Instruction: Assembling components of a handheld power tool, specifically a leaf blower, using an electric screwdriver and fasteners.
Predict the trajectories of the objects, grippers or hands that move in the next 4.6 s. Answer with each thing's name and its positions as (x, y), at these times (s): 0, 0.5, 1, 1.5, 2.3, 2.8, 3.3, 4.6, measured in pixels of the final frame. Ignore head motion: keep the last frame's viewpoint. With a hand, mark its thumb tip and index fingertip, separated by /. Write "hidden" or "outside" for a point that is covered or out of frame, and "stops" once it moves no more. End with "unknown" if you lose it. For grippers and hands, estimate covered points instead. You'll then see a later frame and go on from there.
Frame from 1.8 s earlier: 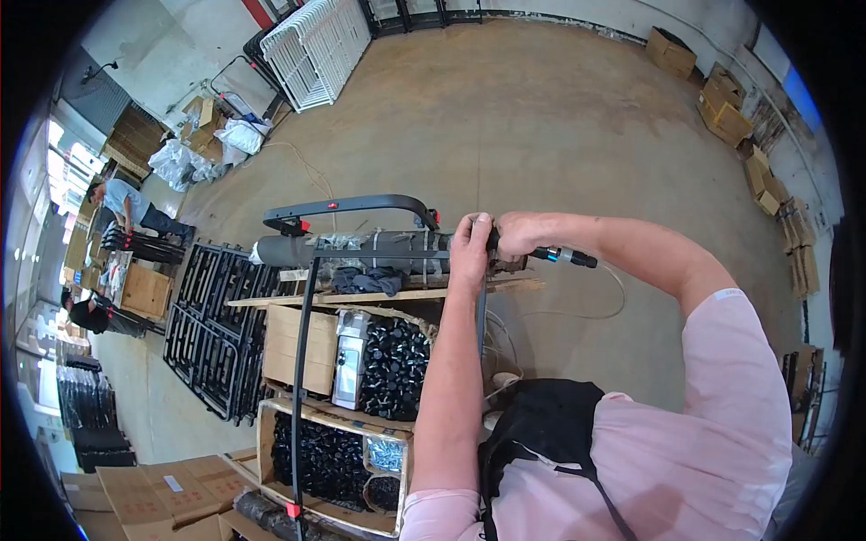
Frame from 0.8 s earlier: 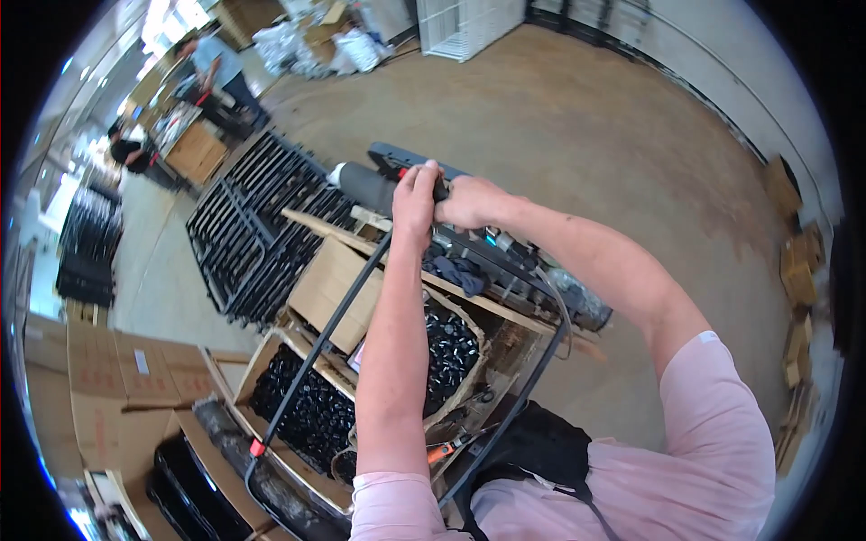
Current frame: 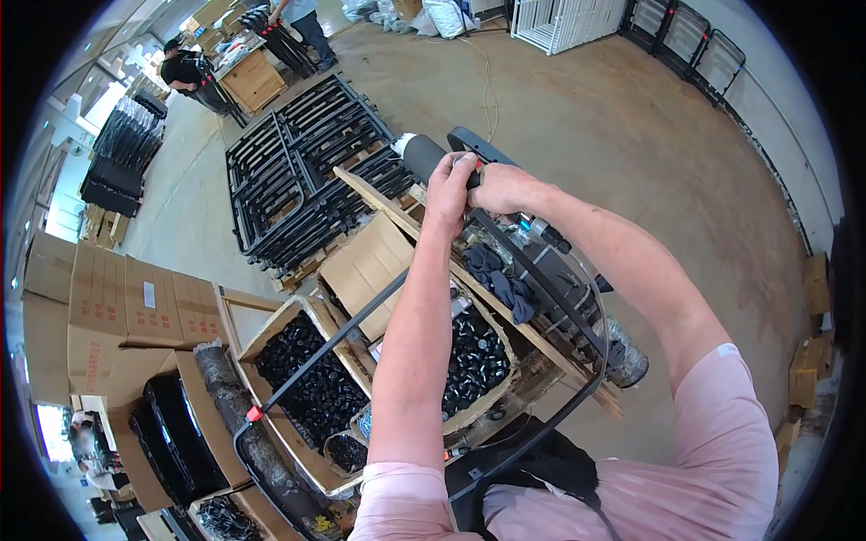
black pneumatic drill: (474, 181) (469, 185) (463, 177) (400, 292) (316, 450) (312, 446) stops
left hand: (470, 154)/(476, 156) (470, 161)/(475, 162) (464, 161)/(449, 163) (363, 342)/(391, 337) (294, 436)/(307, 438) (292, 434)/(305, 436) (289, 430)/(300, 435) (294, 431)/(297, 439)
right hand: (476, 201)/(490, 212) (473, 210)/(486, 218) (463, 198)/(469, 204) (406, 325)/(403, 285) (332, 461)/(313, 443) (329, 459)/(312, 438) (325, 457)/(300, 430) (327, 457)/(311, 445)

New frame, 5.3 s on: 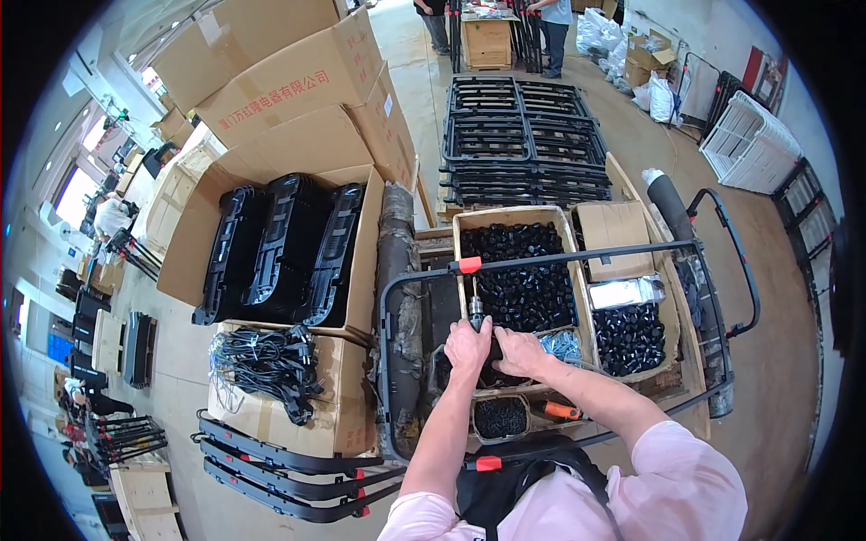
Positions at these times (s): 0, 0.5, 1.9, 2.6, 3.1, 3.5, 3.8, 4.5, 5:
black pneumatic drill: (487, 341) (489, 339) (485, 330) (485, 327) (486, 333) (487, 346) (501, 418) (485, 504) (482, 497)
left hand: (489, 319)/(468, 329) (490, 317)/(467, 325) (489, 307)/(461, 314) (490, 306)/(463, 313) (491, 311)/(464, 317) (491, 324)/(465, 329) (506, 398)/(496, 395) (485, 488)/(482, 492) (485, 484)/(479, 488)
right hand: (495, 364)/(501, 335) (498, 360)/(502, 331) (495, 350)/(499, 320) (495, 349)/(494, 324) (497, 355)/(494, 329) (498, 369)/(496, 340) (517, 444)/(514, 413) (500, 518)/(499, 499) (496, 511)/(499, 494)

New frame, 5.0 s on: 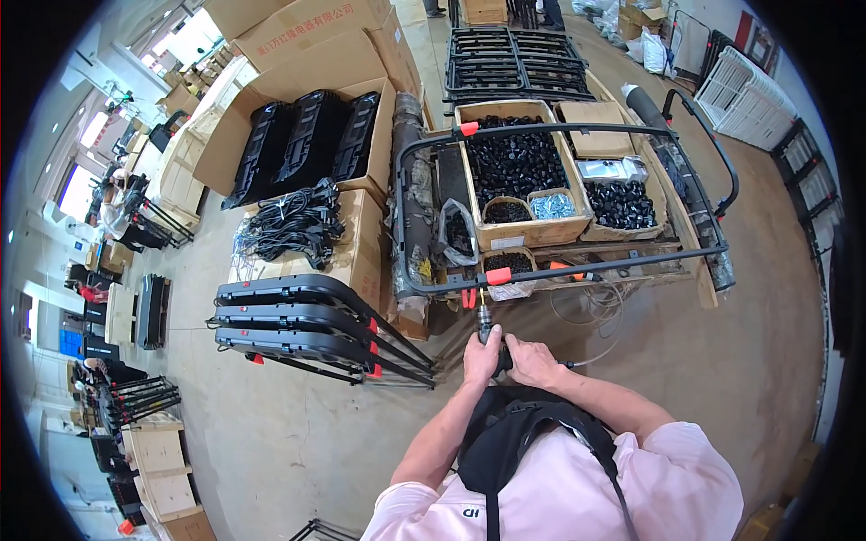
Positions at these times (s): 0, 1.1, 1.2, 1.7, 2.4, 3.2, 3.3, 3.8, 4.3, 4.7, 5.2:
black pneumatic drill: (497, 349) (496, 346) (496, 349) (511, 352) (511, 345) (524, 328) (525, 327) (525, 331) (527, 343) (564, 348) (650, 275)
left hand: (498, 327)/(492, 341) (498, 324)/(489, 333) (497, 326)/(488, 336) (510, 330)/(503, 342) (514, 324)/(505, 337) (522, 309)/(508, 321) (522, 308)/(507, 319) (524, 313)/(513, 323) (527, 326)/(517, 336) (555, 346)/(542, 348) (609, 227)/(603, 225)
right hand: (512, 367)/(513, 344) (512, 365)/(506, 346) (512, 367)/(507, 349) (525, 373)/(523, 348) (528, 363)/(528, 338) (533, 352)/(529, 314) (533, 351)/(529, 317) (533, 357)/(527, 333) (538, 363)/(531, 344) (574, 370)/(572, 348) (647, 295)/(658, 285)

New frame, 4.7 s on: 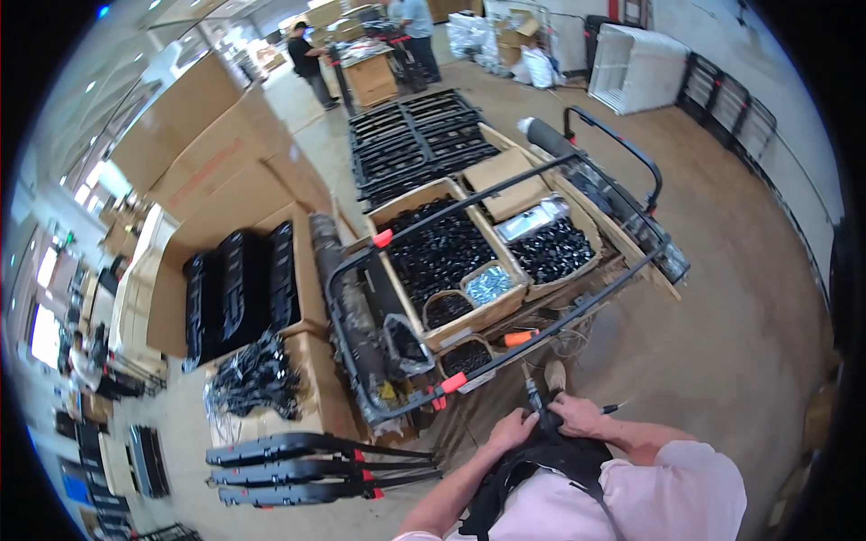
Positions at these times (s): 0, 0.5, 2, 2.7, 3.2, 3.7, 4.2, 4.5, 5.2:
black pneumatic drill: (545, 411) (609, 297) stops
black screw-in foot knob: hidden (553, 265) (570, 145) (577, 150) stops
black screw-in foot knob: hidden hidden (566, 252) (651, 250) (669, 257) stops
left hand: (535, 413)/(525, 418) (551, 279)/(544, 280) (565, 156)/(562, 152) (567, 161)/(571, 155) (566, 160)/(571, 157) (567, 156)/(568, 153) (567, 157)/(567, 156) stops
right hand: (562, 426)/(552, 408) (610, 321)/(618, 306) (573, 264)/(564, 256) (649, 255)/(646, 247) (667, 263)/(666, 254) (669, 264)/(668, 252) (664, 258)/(669, 258) (667, 251)/(672, 254) (665, 257)/(676, 260)

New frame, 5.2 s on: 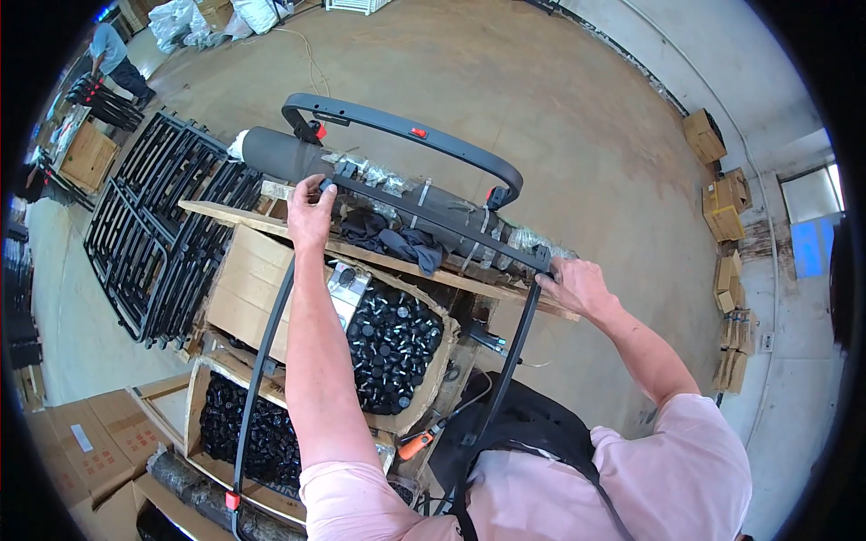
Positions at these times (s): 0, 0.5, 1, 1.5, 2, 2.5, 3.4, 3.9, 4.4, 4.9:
left hand: (329, 188)/(320, 177) (330, 187)/(321, 177) (328, 187)/(320, 174) (331, 188)/(320, 175) (336, 189)/(309, 168) (313, 181)/(273, 165) (339, 190)/(316, 187) (288, 381)/(284, 382) outside outside
right hand: (543, 283)/(558, 273) (546, 283)/(562, 274) (563, 281)/(564, 274) (560, 284)/(562, 278) (538, 271)/(554, 270) (535, 274)/(553, 277) (538, 280)/(555, 275) (538, 254)/(554, 249) (539, 225)/(546, 217) (537, 240)/(551, 238)

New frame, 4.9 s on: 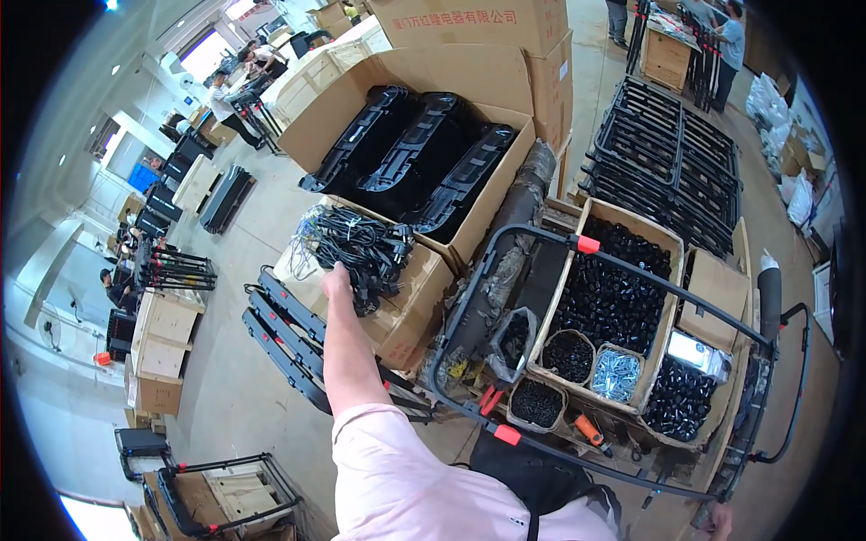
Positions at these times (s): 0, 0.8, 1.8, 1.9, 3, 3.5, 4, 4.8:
black power cord: (346, 270) (302, 255) (661, 379) (656, 381) (626, 454) (565, 536) (516, 493) (477, 470)
left hand: (349, 263)/(349, 276) (304, 250)/(313, 248) (645, 395)/(641, 401) (645, 397)/(639, 408) (585, 493)/(574, 482) (518, 454)/(547, 423) (455, 440)/(493, 451) (437, 427)/(451, 440)
right hand: (722, 506)/(719, 516) (732, 497)/(734, 498) (698, 368)/(686, 364) (693, 353)/(677, 357) (724, 331)/(710, 345) (575, 535)/outside (533, 492)/(520, 506) (493, 471)/(486, 481)

